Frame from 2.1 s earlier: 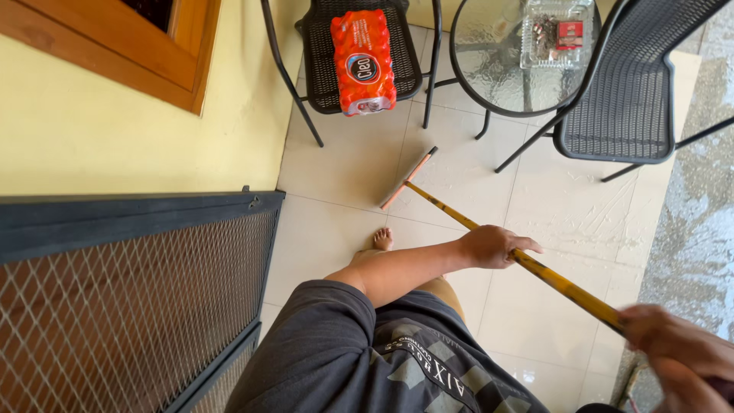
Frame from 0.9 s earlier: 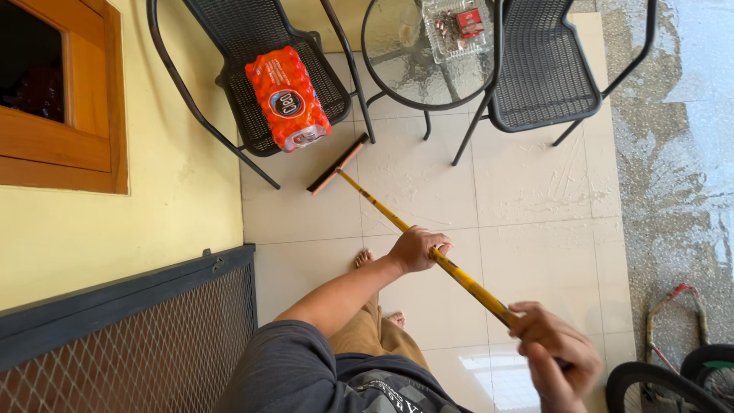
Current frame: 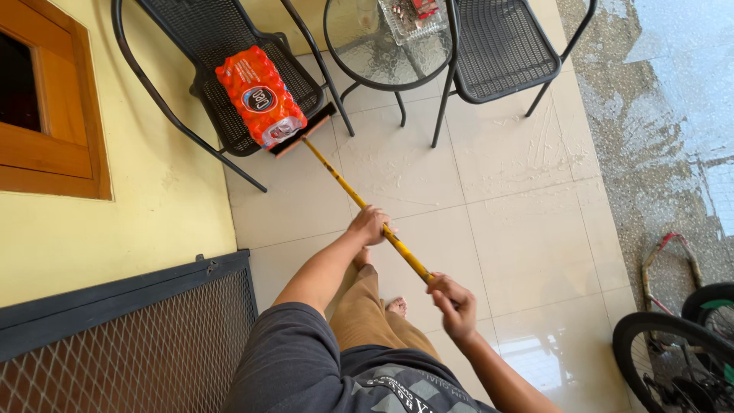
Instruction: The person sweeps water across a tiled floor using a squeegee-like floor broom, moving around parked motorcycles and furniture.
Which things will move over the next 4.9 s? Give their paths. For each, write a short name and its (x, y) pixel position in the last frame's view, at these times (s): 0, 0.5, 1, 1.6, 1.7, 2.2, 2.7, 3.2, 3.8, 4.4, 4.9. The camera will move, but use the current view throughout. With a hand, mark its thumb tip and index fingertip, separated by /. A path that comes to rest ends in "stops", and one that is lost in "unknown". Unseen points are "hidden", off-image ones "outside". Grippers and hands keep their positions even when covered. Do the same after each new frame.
floor squeegee with yellow handle: (357, 198) (450, 251) (367, 270) (496, 209) (538, 195) (620, 161) (490, 133) (597, 167) (714, 139) (584, 125) outside
left hand: (395, 229)/(385, 229) (501, 282)/(489, 275) (407, 279)/(409, 277) (522, 223)/(538, 212) (569, 208)/(585, 201) (689, 192)/(696, 179) (504, 160)/(513, 156) (615, 196)/(622, 198) outside (580, 158)/(583, 159) outside
right hand: (436, 291)/(441, 306) (620, 364)/(613, 385) (493, 376)/(506, 384) (717, 232)/(732, 253) outside outside (667, 181)/(677, 196) outside outside outside outside

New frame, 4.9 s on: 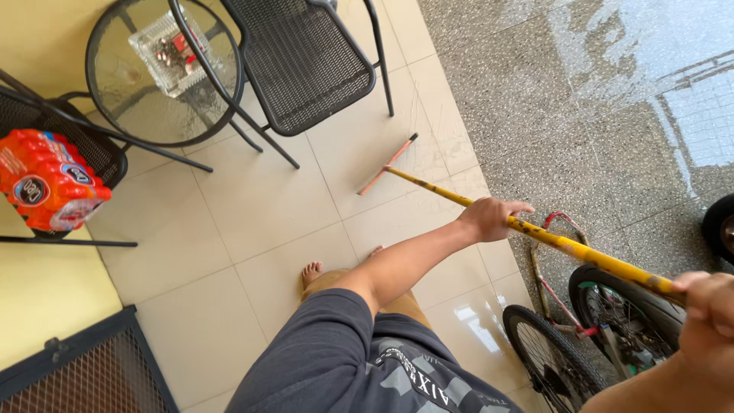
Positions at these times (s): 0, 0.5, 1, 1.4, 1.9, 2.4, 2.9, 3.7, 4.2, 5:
floor squeegee with yellow handle: (462, 201) (406, 167) (499, 191) (403, 241) (482, 163) (458, 195) (510, 110) (437, 280) (511, 256) (529, 287)
left hand: (510, 222)/(529, 210) (427, 198)/(435, 196) (541, 218)/(557, 207) (443, 249)/(456, 238) (510, 175)/(516, 165) (502, 251)/(493, 243) (499, 175)/(491, 164) (396, 333)/(408, 348) (482, 307)/(491, 304) (490, 305)/(503, 315)
right hand: (700, 288)/(685, 316) (535, 274)/(531, 290) (726, 305)/(716, 341) (613, 302)/(605, 321) (561, 231)/(589, 259) (691, 310)/(723, 341) (451, 226)/(476, 245) outside outside outside

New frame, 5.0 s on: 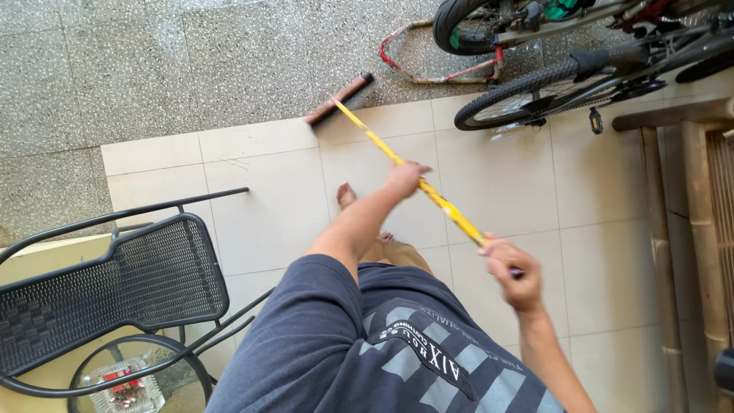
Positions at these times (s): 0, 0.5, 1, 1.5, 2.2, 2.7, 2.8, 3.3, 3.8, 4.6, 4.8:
floor squeegee with yellow handle: (393, 156) (459, 139) (255, 70) (218, 85) (192, 62) (80, 11) (77, 47) (90, 135) outside outside outside
left hand: (420, 179)/(434, 168) (514, 176)/(531, 164) (310, 93)/(312, 74) (290, 60)/(284, 63) (236, 29)/(229, 6) outside outside (121, 112)/(117, 112) outside outside outside
right hand: (495, 260)/(499, 273) (598, 186)/(620, 198) (351, 104)/(362, 107) outside outside outside outside outside outside outside outside

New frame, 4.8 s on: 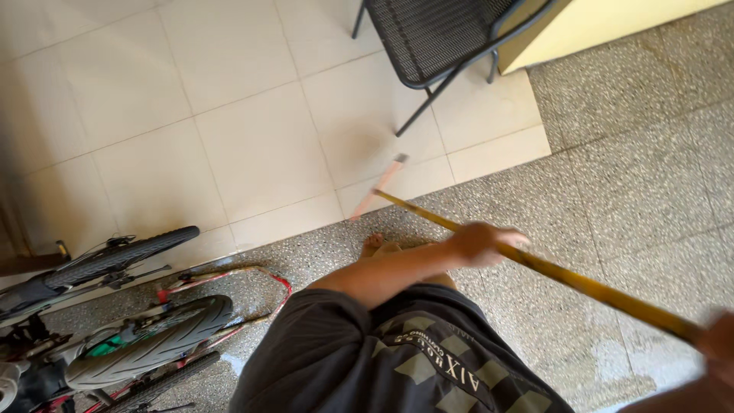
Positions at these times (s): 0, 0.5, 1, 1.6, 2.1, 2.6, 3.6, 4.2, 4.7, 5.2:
floor squeegee with yellow handle: (447, 224) (298, 120) (358, 141) (420, 254) (566, 380) (495, 261) (561, 150) (732, 247) (647, 224) (678, 311)
left hand: (504, 248)/(522, 243) (345, 145)/(314, 115) (383, 177)/(385, 159) (442, 280)/(446, 276) outside (499, 279)/(513, 275) (548, 182)/(556, 180) outside (633, 264)/(633, 269) (665, 340)/(674, 345)
right hand: (653, 323)/(645, 336) (334, 175)/(340, 177) (418, 227)/(412, 228) (517, 390)/(511, 403) outside outside (683, 255)/(682, 270) outside outside outside

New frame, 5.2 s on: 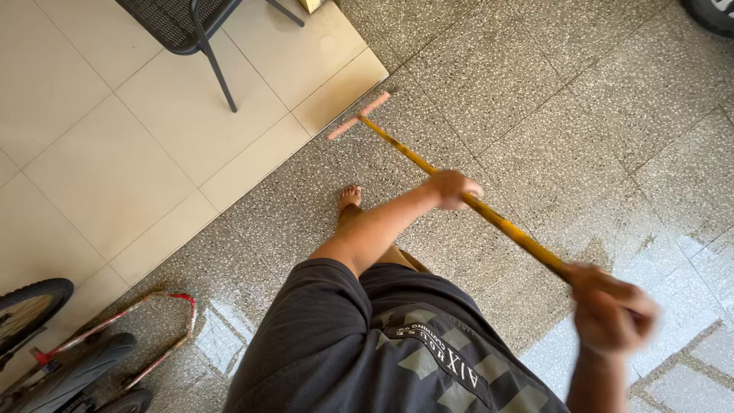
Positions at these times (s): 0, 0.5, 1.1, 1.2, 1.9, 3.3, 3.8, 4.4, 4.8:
floor squeegee with yellow handle: (427, 168) (462, 241) (392, 220) (376, 221) (382, 327) (249, 335) (332, 400) outside outside
left hand: (462, 203)/(473, 204) (503, 266)/(506, 268) (427, 238)/(434, 240) (418, 238)/(424, 237) (446, 325)/(463, 326) (300, 307)/(304, 304) (373, 373)/(380, 370) outside (283, 387)/(283, 370)
right hand: (597, 290)/(591, 305) (630, 388)/(631, 387) (523, 346)/(526, 361) (496, 340)/(502, 358) outside outside outside outside outside

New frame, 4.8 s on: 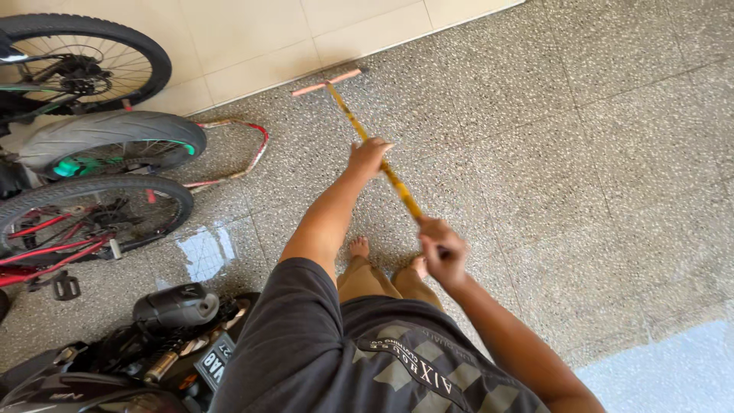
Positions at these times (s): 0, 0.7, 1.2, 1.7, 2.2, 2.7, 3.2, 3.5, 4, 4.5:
floor squeegee with yellow handle: (362, 134) (435, 242) (309, 149) (317, 192) (348, 202) (291, 181) (220, 277) (219, 288) (364, 272) (408, 303)
left hand: (382, 168)/(391, 147) (475, 278)/(490, 282) (358, 181)/(367, 175) (365, 224)/(371, 225) (412, 227)/(435, 215) (341, 203)/(345, 192) (295, 255)/(288, 239) (278, 275)/(278, 263) (427, 262)/(437, 248) (487, 279)/(497, 264)
right hand: (422, 236)/(427, 243) (491, 328)/(497, 344) (374, 259)/(379, 274) (370, 300)/(386, 309) (448, 333)/(456, 338) (327, 288)/(340, 293) (327, 300)/(346, 299) (298, 327)/(313, 321) (501, 347)/(526, 359) outside

